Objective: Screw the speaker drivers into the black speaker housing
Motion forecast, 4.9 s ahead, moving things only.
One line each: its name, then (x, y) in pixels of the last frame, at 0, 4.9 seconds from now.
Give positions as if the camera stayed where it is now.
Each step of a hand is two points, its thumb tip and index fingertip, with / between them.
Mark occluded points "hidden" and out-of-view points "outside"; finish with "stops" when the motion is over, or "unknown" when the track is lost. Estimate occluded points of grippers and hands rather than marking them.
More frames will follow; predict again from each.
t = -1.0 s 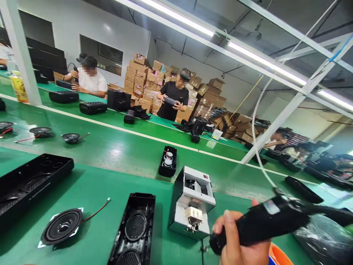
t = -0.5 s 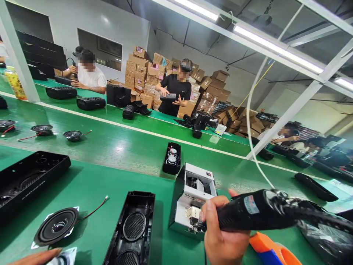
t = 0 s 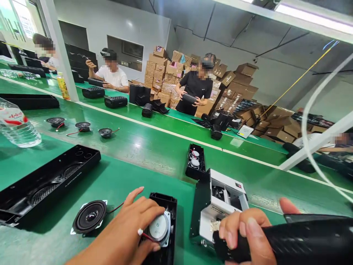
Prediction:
speaker driver with red wire: (158, 228) (164, 237)
left hand: (147, 241)/(165, 218) (162, 254)/(169, 233)

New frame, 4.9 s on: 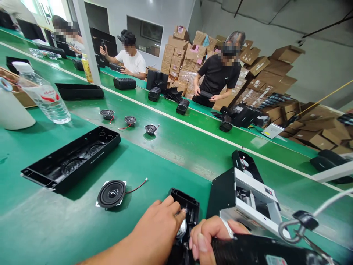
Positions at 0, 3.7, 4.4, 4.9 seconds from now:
speaker driver with red wire: (112, 194) outside outside outside
left hand: (176, 240)/(183, 222) outside/(176, 263) outside/(174, 264) outside/(176, 264)

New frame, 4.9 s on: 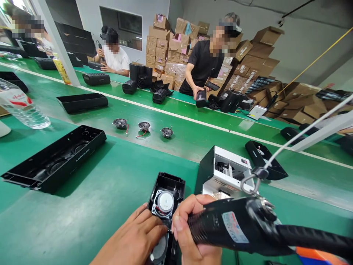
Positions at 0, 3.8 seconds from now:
black electric screwdriver: (229, 224) outside
speaker driver with red wire: (158, 247) (163, 233)
left hand: (142, 261)/(168, 238) (147, 253)/(171, 230)
right hand: (179, 215)/(194, 197) (290, 231)/(293, 236)

